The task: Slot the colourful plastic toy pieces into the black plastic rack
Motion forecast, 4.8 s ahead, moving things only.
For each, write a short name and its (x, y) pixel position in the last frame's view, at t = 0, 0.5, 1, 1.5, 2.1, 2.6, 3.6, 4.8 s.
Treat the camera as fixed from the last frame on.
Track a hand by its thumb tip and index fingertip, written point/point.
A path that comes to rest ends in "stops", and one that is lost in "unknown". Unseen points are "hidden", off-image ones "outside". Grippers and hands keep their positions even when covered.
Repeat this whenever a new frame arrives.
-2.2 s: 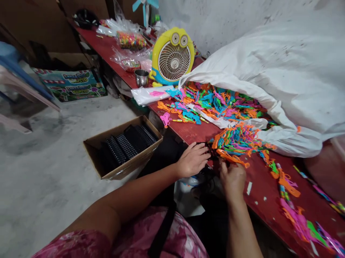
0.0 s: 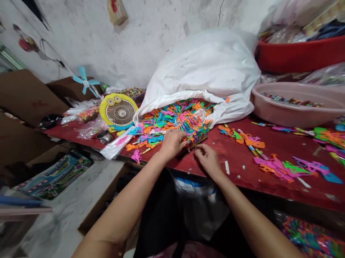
black plastic rack with colourful toys: (195, 135) (189, 134) (189, 144) (187, 149) (183, 154) (187, 156) (192, 142) (196, 132)
left hand: (189, 142)/(184, 142) (183, 155)/(182, 153) (185, 174)/(187, 168) (179, 170)/(184, 179) (173, 178)/(178, 175) (175, 182)/(179, 180) (194, 156)/(194, 158) (194, 143)/(187, 147)
right hand: (198, 149)/(196, 146) (189, 149)/(188, 149) (196, 160)/(199, 159) (195, 165)/(199, 170) (189, 170)/(197, 172) (189, 173)/(193, 173) (195, 160)/(195, 161) (194, 151)/(195, 148)

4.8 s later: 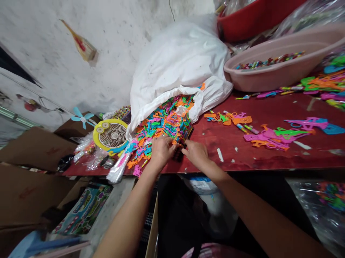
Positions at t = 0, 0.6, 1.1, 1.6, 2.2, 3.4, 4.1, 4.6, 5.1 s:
black plastic rack with colourful toys: (179, 130) (179, 130) (177, 133) (177, 130) (177, 133) (179, 144) (179, 147) (189, 145) (189, 143)
left hand: (178, 142)/(173, 148) (180, 132)/(178, 133) (177, 130)/(174, 134) (182, 154)/(173, 145) (178, 147)/(180, 144) (185, 163)/(189, 156) (185, 166)/(184, 157) (200, 169)/(211, 171) (171, 149)/(165, 144)
right hand: (184, 149)/(186, 146) (181, 144)/(183, 145) (181, 142)/(182, 144) (183, 140)/(185, 141) (183, 140)/(187, 142) (188, 154)/(193, 155) (189, 153)/(195, 158) (200, 148)/(204, 151) (203, 158)/(197, 137)

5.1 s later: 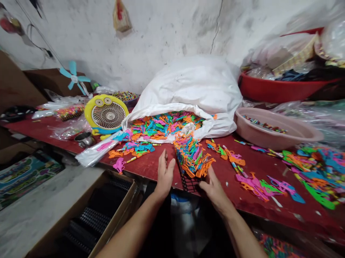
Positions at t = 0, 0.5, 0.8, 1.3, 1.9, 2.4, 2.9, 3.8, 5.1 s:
black plastic rack with colourful toys: (191, 161) (188, 156) (187, 154) (187, 160) (191, 156) (184, 144) (177, 149) (177, 152) (178, 149)
small bunch of pink and orange toy pieces: hidden hidden hidden hidden hidden hidden (253, 176) (219, 164) (193, 152)
left hand: (173, 159)/(166, 151) (179, 158)/(171, 151) (178, 157)/(172, 150) (171, 149)/(165, 140) (188, 145)/(182, 144) (186, 151)/(183, 141) (191, 174)/(188, 165) (171, 157)/(169, 142) (167, 156)/(168, 146)
right hand: (200, 181)/(200, 159) (195, 163)/(194, 154) (192, 165)/(194, 154) (214, 185)/(214, 165) (243, 172)/(245, 175) (233, 164)/(231, 164) (221, 174)/(225, 175) (215, 175)/(219, 168) (188, 160)/(189, 158)

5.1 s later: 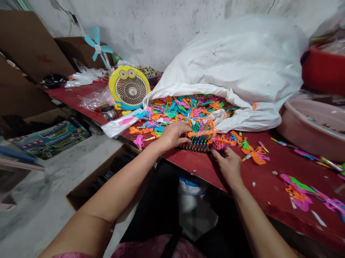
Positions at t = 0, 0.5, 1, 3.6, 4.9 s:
black plastic rack with colourful toys: (201, 137) (199, 138) (193, 133) hidden (209, 140)
small bunch of pink and orange toy pieces: (222, 143) (216, 139) hidden hidden hidden
left hand: (190, 142)/(193, 132) (191, 143)/(193, 132) (219, 139)/(214, 138) unknown
right hand: (212, 150)/(213, 148) (211, 149)/(211, 154) (209, 149)/(208, 151) (248, 174)/(247, 172) unknown

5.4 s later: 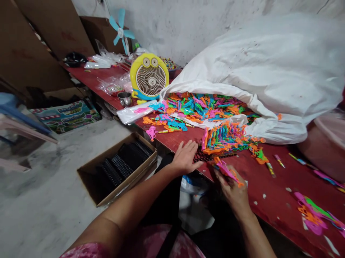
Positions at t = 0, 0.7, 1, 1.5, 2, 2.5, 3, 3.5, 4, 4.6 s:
black plastic rack with colourful toys: (222, 143) (222, 143) (221, 147) (221, 148) (222, 148) (222, 148) (224, 145) (226, 145) (229, 145) (230, 143)
pink and orange toy pieces: (229, 172) (219, 170) (216, 176) (219, 175) (222, 175) (224, 174) (226, 169) (216, 163) (211, 148) hidden
left hand: (203, 163)/(199, 145) (202, 165)/(199, 147) (200, 169)/(197, 150) (199, 170)/(197, 150) (199, 170)/(197, 150) (199, 170)/(197, 150) (207, 156)/(205, 151) (206, 154)/(205, 152) (218, 153)/(213, 151) (217, 149)/(213, 148)
right hand: (218, 171)/(214, 169) (211, 167)/(209, 167) (209, 173)/(205, 170) (210, 173)/(205, 165) (211, 173)/(207, 165) (212, 172)/(209, 166) (215, 170)/(213, 164) (212, 165)/(211, 161) (211, 163)/(210, 161) (213, 162)/(210, 159)

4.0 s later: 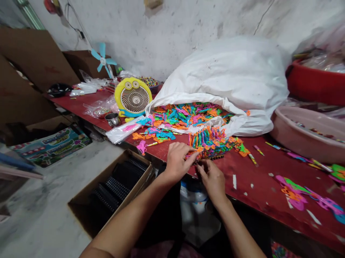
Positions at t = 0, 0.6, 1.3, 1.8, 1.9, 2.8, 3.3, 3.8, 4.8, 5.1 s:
black plastic rack with colourful toys: (209, 145) (211, 143) (213, 141) (215, 141) (215, 140) (206, 137) stops
left hand: (200, 155)/(197, 153) (200, 151)/(197, 151) (197, 146)/(197, 144) (196, 142)/(195, 142) (196, 142)/(195, 142) (197, 141)/(196, 141) (194, 156)/(193, 153) (195, 151)/(195, 152) (191, 160)/(192, 154) (190, 149)/(184, 142)
right hand: (199, 164)/(198, 163) (200, 163)/(199, 161) (205, 159)/(204, 157) (209, 159)/(207, 157) (209, 159)/(207, 157) (201, 143)/(196, 136) (202, 142)/(197, 136) (201, 142)/(197, 136) (200, 139)/(199, 138) (210, 129)/(210, 128)

